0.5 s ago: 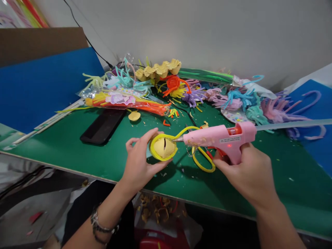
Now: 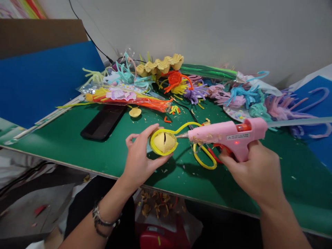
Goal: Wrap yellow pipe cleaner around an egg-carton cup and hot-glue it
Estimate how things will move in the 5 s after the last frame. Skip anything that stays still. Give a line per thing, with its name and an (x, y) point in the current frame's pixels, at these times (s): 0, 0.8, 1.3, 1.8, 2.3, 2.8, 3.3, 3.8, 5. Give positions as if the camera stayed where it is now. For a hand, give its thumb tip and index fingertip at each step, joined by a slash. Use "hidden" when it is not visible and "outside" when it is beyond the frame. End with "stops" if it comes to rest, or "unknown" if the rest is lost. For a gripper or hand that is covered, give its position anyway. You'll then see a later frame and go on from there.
pink hot glue gun: (233, 136) (230, 137) (225, 138) (221, 139) (220, 140) (217, 140) (217, 140) (215, 140) (251, 128)
egg-carton cup wrapped in yellow pipe cleaner: (164, 142) (162, 141) (162, 140) (162, 140) (161, 140) (161, 140) (161, 140) (161, 140) (157, 138)
left hand: (167, 149)/(160, 126) (166, 147)/(158, 127) (166, 147)/(158, 127) (166, 147)/(157, 127) (165, 147)/(156, 129) (165, 148)/(157, 129) (166, 148)/(157, 128) (166, 147)/(155, 127) (163, 144)/(153, 125)
right hand: (224, 147)/(235, 152) (222, 144)/(238, 156) (222, 149)/(232, 158) (207, 149)/(228, 160) (220, 149)/(231, 162) (213, 148)/(225, 160) (219, 151)/(224, 159) (217, 149)/(218, 153) (249, 134)/(255, 136)

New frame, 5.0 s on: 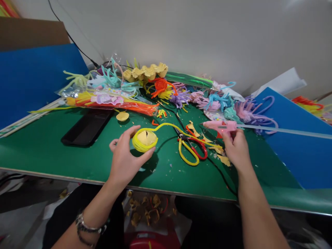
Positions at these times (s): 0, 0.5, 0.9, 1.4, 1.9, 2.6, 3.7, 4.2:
egg-carton cup wrapped in yellow pipe cleaner: (145, 140) (146, 141) (152, 146) (162, 157) (161, 157) (160, 161) (163, 162) (161, 159)
left hand: (150, 145)/(140, 128) (151, 147)/(143, 128) (157, 153)/(149, 134) (168, 165)/(161, 146) (169, 166)/(158, 145) (173, 174)/(156, 150) (170, 168)/(169, 148) (166, 171)/(164, 150)
right hand: (222, 132)/(227, 134) (222, 137)/(226, 138) (204, 144)/(196, 144) (185, 149)/(177, 147) (186, 153)/(177, 154) (183, 154)/(174, 155) (182, 159)/(174, 160) (180, 158)/(172, 160)

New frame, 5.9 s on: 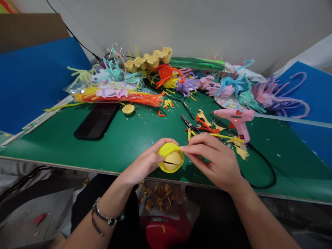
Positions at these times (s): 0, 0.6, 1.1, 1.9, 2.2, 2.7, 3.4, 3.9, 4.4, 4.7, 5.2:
egg-carton cup wrapped in yellow pipe cleaner: (171, 158) (173, 157) (178, 161) (174, 157) (174, 156) (175, 157) (175, 159) (173, 159) (175, 165) (176, 166) (176, 168)
left hand: (167, 160)/(176, 146) (164, 149)/(175, 137) (174, 163)/(183, 143) (167, 165)/(177, 145) (167, 164)/(177, 143) (169, 168)/(175, 144) (169, 161)/(182, 143) (167, 162)/(179, 145) (169, 161)/(182, 151) (171, 165)/(181, 155) (168, 169)/(181, 157)
right hand: (187, 151)/(181, 153) (190, 148)/(181, 151) (190, 147)/(182, 151) (196, 147)/(189, 148) (194, 150)/(184, 150) (194, 150)/(181, 152) (192, 150)/(181, 153) (190, 152)/(183, 150) (190, 153)/(184, 157) (188, 155)/(183, 159) (187, 157)/(181, 160)

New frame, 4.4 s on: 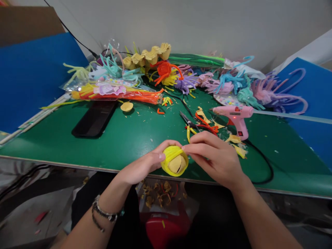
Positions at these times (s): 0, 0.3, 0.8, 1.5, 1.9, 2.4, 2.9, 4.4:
left hand: (168, 158)/(181, 148) (170, 161)/(180, 151) (167, 166)/(180, 153) (164, 159)/(172, 138) (166, 157)/(177, 138) (168, 151)/(179, 140) (167, 153)/(179, 136) (166, 162)/(177, 133)

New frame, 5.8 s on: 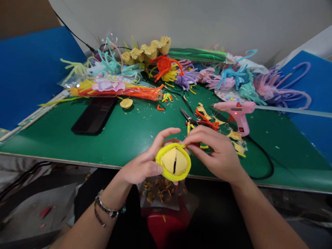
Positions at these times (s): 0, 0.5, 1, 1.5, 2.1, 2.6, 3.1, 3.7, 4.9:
pink hot glue gun: (238, 110) (238, 110) (238, 110) (238, 110) (238, 110) (246, 105) (238, 115) (230, 122) (231, 119)
egg-carton cup wrapped in yellow pipe cleaner: (173, 162) (173, 162) (173, 162) (174, 161) (159, 130) (162, 131) (164, 132) stops
left hand: (168, 171)/(178, 131) (168, 177)/(178, 134) (171, 178)/(178, 135) (175, 182)/(177, 130) (167, 142)/(156, 112) (169, 142)/(159, 115) (171, 144)/(162, 117) (173, 148)/(165, 120) (171, 148)/(163, 120)
right hand: (186, 144)/(182, 148) (186, 143)/(182, 149) (186, 145)/(182, 148) (199, 136)/(194, 137) (280, 122)/(290, 121) (241, 119)/(242, 116) (216, 131)/(226, 131) (207, 136)/(220, 140) (219, 135)/(228, 138)

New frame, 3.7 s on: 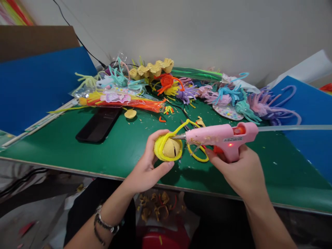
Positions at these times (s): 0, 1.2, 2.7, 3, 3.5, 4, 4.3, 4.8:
egg-carton cup wrapped in yellow pipe cleaner: (168, 147) (166, 146) (163, 144) (161, 141) stops
left hand: (174, 160)/(167, 133) (172, 160)/(165, 133) (170, 157)/(162, 131) (169, 154)/(158, 130) stops
right hand: (206, 149)/(218, 154) (217, 149)/(225, 153) (218, 149)/(226, 152) (219, 151)/(224, 152) (215, 150)/(222, 151) (208, 151)/(221, 153) (215, 150)/(219, 147) (215, 149)/(221, 148)

